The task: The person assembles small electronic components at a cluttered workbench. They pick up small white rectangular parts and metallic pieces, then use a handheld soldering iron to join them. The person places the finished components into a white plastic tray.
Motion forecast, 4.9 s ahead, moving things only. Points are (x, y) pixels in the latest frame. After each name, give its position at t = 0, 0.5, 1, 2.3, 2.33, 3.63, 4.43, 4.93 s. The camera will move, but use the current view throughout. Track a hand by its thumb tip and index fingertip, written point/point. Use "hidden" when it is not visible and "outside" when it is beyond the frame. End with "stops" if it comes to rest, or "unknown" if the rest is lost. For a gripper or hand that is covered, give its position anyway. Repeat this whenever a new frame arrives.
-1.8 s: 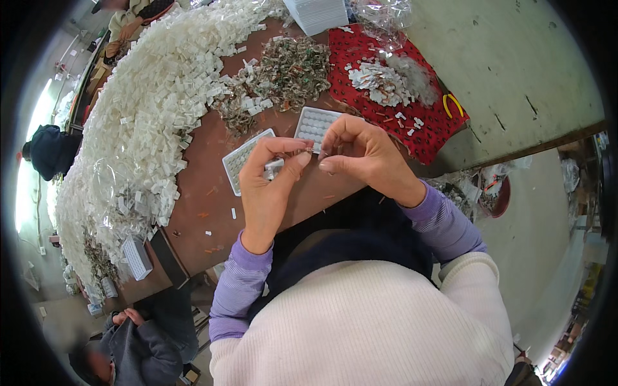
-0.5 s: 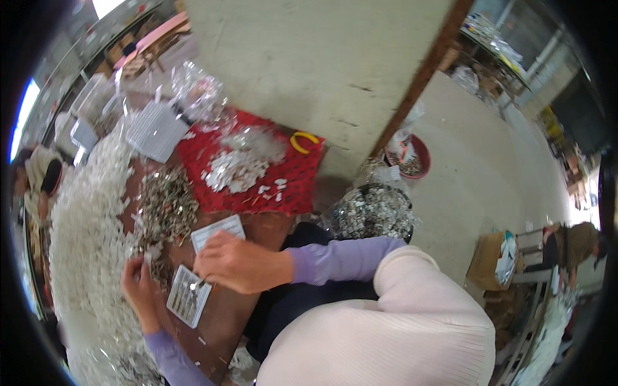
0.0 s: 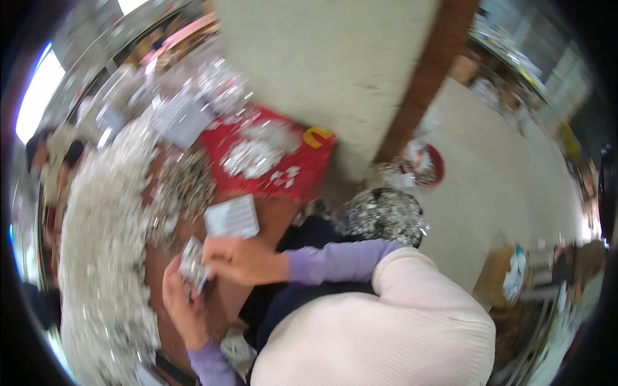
white plastic battery case: hidden (201, 264) (221, 269) (191, 283) (191, 283) (197, 279) (197, 280) (213, 271)
coiled LED wire string: (207, 271) (222, 275) hidden (213, 291) (212, 289) (213, 289) (216, 291) (228, 286)
silver button battery: hidden hidden hidden hidden hidden hidden (199, 259) (213, 277)
left hand: (185, 275)/(184, 262) (213, 274)/(202, 270) (234, 279)/(220, 278) (192, 293)/(195, 282) (192, 292)/(195, 281) (203, 289)/(200, 278) (202, 289)/(202, 281) (222, 278)/(218, 270)
right hand: (209, 267)/(209, 264) (214, 269)/(217, 269) (240, 277)/(234, 274) (204, 253)/(196, 251) (205, 252)/(198, 252) (207, 277)/(202, 275) (203, 253)/(197, 253) (217, 272)/(212, 268)

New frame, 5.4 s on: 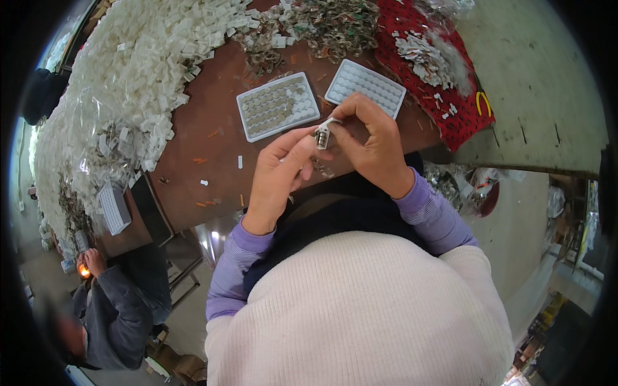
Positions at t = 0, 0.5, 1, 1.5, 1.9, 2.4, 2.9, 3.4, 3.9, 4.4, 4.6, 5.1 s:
white plastic battery case: (323, 135) (359, 131) (372, 103) (389, 120) (389, 124) (383, 125) (377, 128) (291, 121) (316, 111) (275, 126) (282, 124) hidden
coiled LED wire string: (323, 170) (353, 144) (380, 121) (396, 139) (405, 143) (375, 149) (363, 153) (293, 150) (294, 159) (296, 169) (304, 165) hidden
coiled LED wire string: hidden hidden hidden hidden hidden hidden hidden hidden (357, 105) (351, 107) (326, 103) (338, 113)
small white pull tab: hidden hidden hidden (441, 97) (402, 113) (395, 126) hidden hidden hidden hidden hidden hidden
left hand: (315, 141)/(322, 132) (354, 131)/(361, 131) (370, 106)/(372, 102) (384, 119)/(390, 112) (383, 121)/(391, 116) (374, 120)/(380, 121) (374, 133)/(369, 128) (271, 95)/(298, 99) (346, 98)/(348, 81) (309, 112)/(304, 100) (324, 111)/(318, 98) (277, 45)/(273, 38)
right hand: (332, 127)/(335, 117) (361, 141)/(376, 135) (440, 99)/(445, 96) (438, 97)/(442, 96) (414, 116)/(417, 113) (400, 130)/(406, 128) (385, 132)/(388, 128) (325, 44)/(329, 38) (359, 81)/(350, 76) (346, 107)/(347, 86) (340, 114)/(344, 104) (353, 118)/(354, 113)

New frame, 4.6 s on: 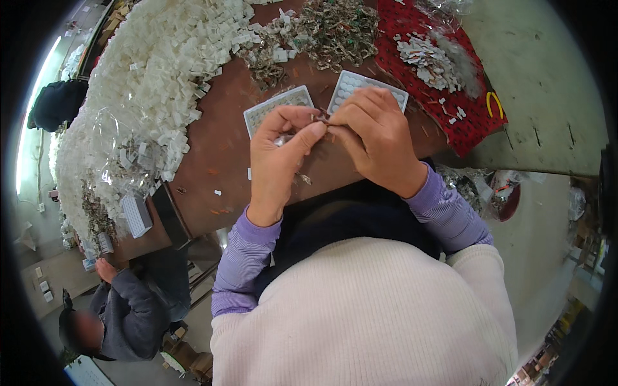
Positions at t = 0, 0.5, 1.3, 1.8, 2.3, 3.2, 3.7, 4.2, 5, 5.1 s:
white plastic battery case: hidden hidden (287, 101) (285, 125) (290, 132) (266, 136) (290, 130) (292, 137) (303, 138) (310, 139)
coiled LED wire string: (323, 118) (338, 126) (305, 112) (292, 141) (314, 139) (291, 159) (308, 160) (300, 173) (317, 178) (319, 178)
silver button battery: hidden hidden hidden hidden hidden (293, 124) (293, 141) hidden hidden hidden
left hand: (320, 126)/(315, 113) (281, 58)/(277, 51) (296, 119)/(287, 103) (292, 145)/(279, 131) (296, 144)/(299, 135) (262, 149)/(268, 136) (290, 150)/(288, 132) (290, 156)/(294, 144) (303, 156)/(303, 141) (307, 154)/(308, 141)
right hand: (336, 127)/(339, 118) (353, 129)/(352, 125) (314, 117)/(315, 120) (306, 146)/(305, 148) (319, 148)/(320, 145) (301, 126)/(299, 122) (309, 141)/(309, 137) (308, 147)/(299, 142) (312, 148)/(311, 143) (320, 148)/(318, 145)

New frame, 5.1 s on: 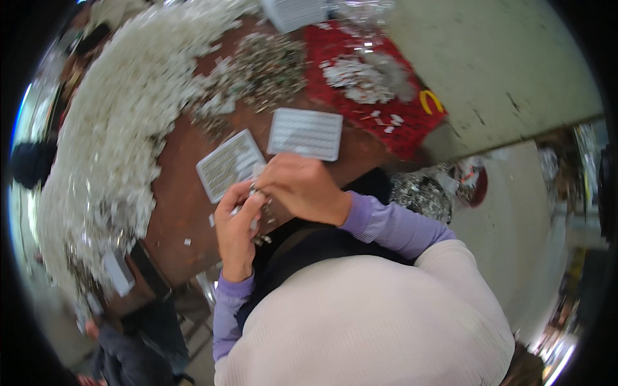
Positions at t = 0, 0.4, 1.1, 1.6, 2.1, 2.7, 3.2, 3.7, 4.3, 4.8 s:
white plastic battery case: (257, 179) (275, 185) (272, 186) (315, 156) (320, 159) (300, 171) (245, 176) (240, 181) (221, 162) (221, 185)
coiled LED wire string: (272, 213) (280, 214) (310, 188) (333, 169) (345, 172) (303, 200) (258, 202) (265, 224) (240, 195) (243, 213)
coiled LED wire string: hidden hidden hidden hidden hidden hidden hidden (258, 87) (259, 103) (257, 159)
small white pull tab: hidden hidden hidden (379, 114) (332, 151) hidden hidden hidden hidden hidden
left hand: (257, 193)/(257, 181) (269, 191)/(274, 186) (264, 187)/(269, 184) (309, 157)/(314, 150) (311, 162)/(322, 151) (286, 170)/(299, 175) (233, 161)/(257, 177) (253, 165)/(255, 176) (248, 149)/(240, 133) (245, 168)/(245, 163)
right hand: (267, 186)/(263, 184) (283, 185)/(287, 175) (285, 205)/(291, 194) (377, 120)/(380, 116) (342, 147)/(348, 144) (316, 167)/(319, 168) (259, 96)/(264, 92) (259, 93)/(262, 85) (266, 103)/(268, 103) (270, 156)/(271, 153)

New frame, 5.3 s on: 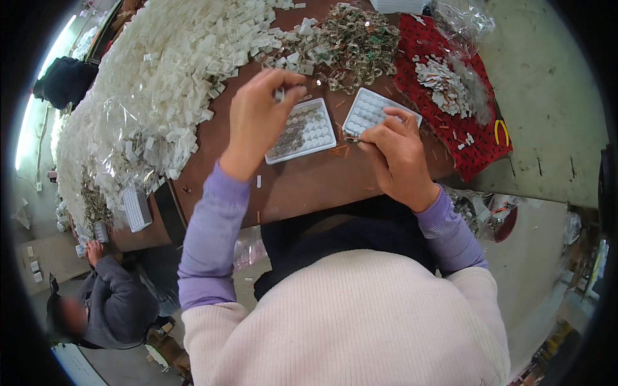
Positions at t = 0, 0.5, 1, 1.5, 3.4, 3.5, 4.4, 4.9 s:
white plastic battery case: hidden (293, 61) (306, 86) (333, 101) (343, 157) (338, 151) (264, 145) (277, 142)
coiled LED wire string: (351, 139) (365, 147) hidden hidden (364, 207) (352, 202) (284, 173) (293, 170)
left hand: (304, 93)/(302, 83) (293, 55)/(288, 52) (294, 88)/(296, 90) (319, 116)/(318, 103) (345, 180)/(332, 164) (341, 171)/(332, 163) (264, 159)/(272, 149) (275, 157)/(280, 144)
right hand: (365, 145)/(365, 144) (367, 145)/(370, 143) (329, 126)/(322, 114) (349, 128)/(355, 128) (357, 182)/(359, 182) (361, 172)/(363, 174) (309, 126)/(306, 122) (306, 128)/(304, 125)

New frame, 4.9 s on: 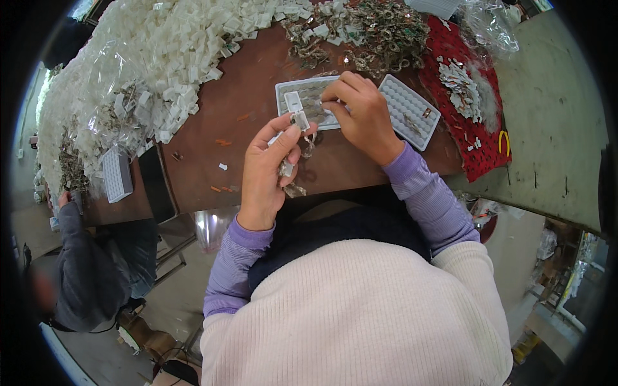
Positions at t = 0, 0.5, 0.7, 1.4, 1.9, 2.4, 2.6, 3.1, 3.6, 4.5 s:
white plastic battery case: (296, 111) (346, 128) (327, 128) (303, 116) (337, 123) (355, 138) (367, 128) (403, 123) (437, 146) (427, 151)
coiled LED wire string: (310, 145) (328, 181) (309, 184) hidden hidden hidden hidden (406, 141) (436, 135) (427, 162)
silver button battery: hidden hidden hidden (322, 110) (336, 133) hidden hidden hidden hidden hidden
left hand: (294, 127)/(298, 115) (344, 151)/(339, 130) (328, 151)/(325, 135) (306, 133)/(306, 120) (336, 142)/(333, 128) (344, 144)/(350, 135) (360, 134)/(365, 128) (402, 123)/(405, 123) (432, 155)/(437, 135) (424, 152)/(429, 143)
right hand: (327, 103)/(327, 99) (356, 138)/(353, 133) (335, 140)/(333, 135) (329, 114)/(331, 107) (348, 140)/(349, 128) (366, 134)/(371, 127) (376, 145)/(391, 138) (450, 145)/(458, 141) (452, 143)/(456, 145) (444, 156)/(450, 154)

